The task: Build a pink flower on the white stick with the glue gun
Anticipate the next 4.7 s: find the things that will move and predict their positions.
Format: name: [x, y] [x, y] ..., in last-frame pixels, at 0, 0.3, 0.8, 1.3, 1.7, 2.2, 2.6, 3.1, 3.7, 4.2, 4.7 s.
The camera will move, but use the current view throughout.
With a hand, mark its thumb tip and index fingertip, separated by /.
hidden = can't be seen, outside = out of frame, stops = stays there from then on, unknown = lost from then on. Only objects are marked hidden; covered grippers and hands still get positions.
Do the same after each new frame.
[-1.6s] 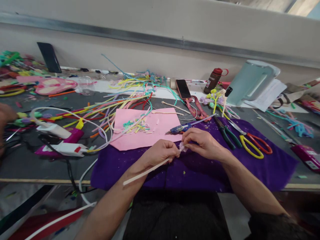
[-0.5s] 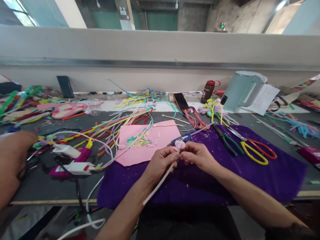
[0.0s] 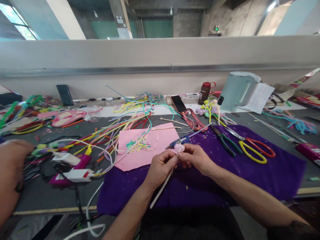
white stick with pink flower: [169, 176] [168, 176] [167, 177] [170, 170] [178, 167] [178, 170] [177, 171] [176, 172] [150, 167] [141, 171] [140, 172]
left hand: [178, 157]/[177, 164] [179, 158]/[178, 164] [177, 156]/[177, 163] [171, 151]/[174, 153] [171, 151]/[175, 150] [173, 154]/[175, 155] [173, 154]/[175, 158] [174, 155]/[177, 157] [148, 146]/[147, 148] [135, 149]/[136, 151] [137, 151]/[138, 153]
right hand: [179, 156]/[180, 156] [178, 155]/[180, 156] [179, 157]/[178, 155] [174, 159]/[176, 165] [174, 156]/[175, 164] [173, 159]/[175, 168] [172, 162]/[174, 171] [172, 162]/[174, 171] [176, 158]/[177, 162] [175, 155]/[177, 160] [158, 140]/[157, 140]

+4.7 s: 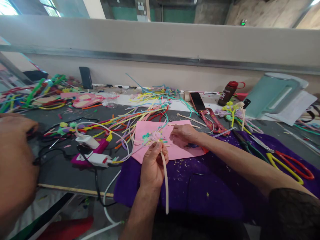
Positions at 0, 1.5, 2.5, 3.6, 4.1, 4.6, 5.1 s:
white stick with pink flower: [165, 168] [214, 162] [212, 166] [210, 165] [208, 163] [206, 161] [204, 158]
blue hot glue gun: [198, 141] [198, 141] [198, 141] [199, 140] [210, 132] [238, 123] [229, 132]
left hand: [162, 144]/[162, 147] [217, 143]/[213, 145] [218, 145]/[215, 150] [217, 144]/[213, 149] [213, 140]/[210, 143] [211, 140]/[207, 144] [208, 137]/[205, 143]
right hand: [176, 135]/[174, 136] [222, 147]/[221, 149] [229, 151]/[225, 152] [206, 146]/[210, 148] [224, 140]/[222, 141] [247, 131]/[240, 130] [236, 147]/[229, 144]

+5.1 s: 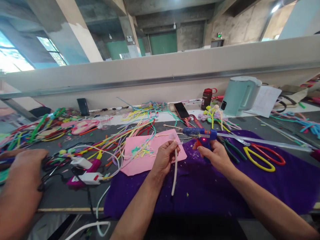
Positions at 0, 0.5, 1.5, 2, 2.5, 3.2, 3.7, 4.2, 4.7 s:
white stick with pink flower: [176, 162] [175, 161] [174, 161] [173, 161] [171, 162] [176, 169] [177, 172] [173, 171] [173, 171]
blue hot glue gun: [203, 135] [200, 141] [200, 143] [198, 143] [187, 139] [181, 144] stops
left hand: [177, 143]/[178, 148] [175, 142]/[176, 146] [175, 142]/[177, 145] [175, 142]/[176, 146] [171, 141]/[172, 146] [183, 147]/[183, 153] [187, 150]/[186, 156] [189, 155]/[190, 161] [191, 157]/[191, 163]
right hand: [199, 148]/[197, 146] [197, 155]/[197, 154] [196, 157]/[198, 157] [196, 157]/[197, 157] [188, 144]/[190, 149] [193, 155]/[190, 149] [193, 154]/[189, 154] [201, 150]/[197, 150] [199, 152]/[196, 153]

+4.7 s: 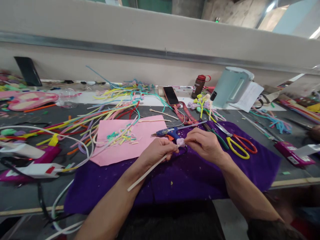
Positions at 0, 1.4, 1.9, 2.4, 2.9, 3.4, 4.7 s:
white stick with pink flower: [158, 163] [156, 162] [156, 161] [156, 162] [156, 162] [164, 147] [166, 139]
left hand: [179, 147]/[178, 154] [177, 144]/[177, 150] [175, 143]/[175, 151] [175, 144]/[176, 152] [176, 144]/[176, 152] [167, 134]/[170, 139] [168, 137]/[169, 135]
right hand: [189, 142]/[185, 143] [193, 139]/[186, 134] [188, 144]/[184, 130] [184, 152]/[178, 138] [183, 153]/[179, 138] [188, 138]/[185, 135] [169, 144]/[167, 144]

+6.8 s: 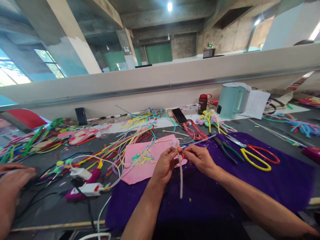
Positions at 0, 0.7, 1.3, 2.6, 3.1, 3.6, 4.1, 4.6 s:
white stick with pink flower: [181, 167] [182, 164] [149, 160] [165, 170] [168, 169] [163, 164] stops
left hand: [179, 151]/[180, 151] [178, 151]/[181, 151] [147, 145]/[151, 145] [172, 157]/[177, 157] [174, 157]/[177, 157] [167, 152]/[170, 151] stops
right hand: [186, 154]/[184, 156] [182, 163]/[185, 169] [183, 156]/[186, 160] [188, 147]/[187, 145] [182, 156]/[182, 159] [206, 131]/[204, 132] [210, 132]/[209, 132] [210, 121]/[209, 124]

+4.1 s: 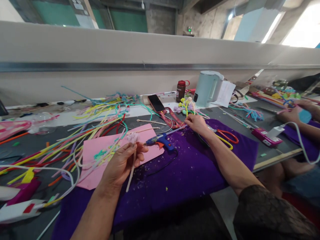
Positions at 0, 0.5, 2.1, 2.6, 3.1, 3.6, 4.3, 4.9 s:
white stick with pink flower: [134, 161] [133, 162] [134, 161] [124, 175] [147, 164] [150, 161] [153, 164] [143, 164]
left hand: [139, 147]/[142, 146] [138, 147]/[142, 147] [132, 166]/[145, 168] [123, 150]/[134, 150] [155, 138]/[159, 141] [158, 140]/[159, 142] [162, 143]/[161, 146] [148, 138]/[150, 145]
right hand: [187, 121]/[186, 122] [187, 110]/[186, 113] unknown

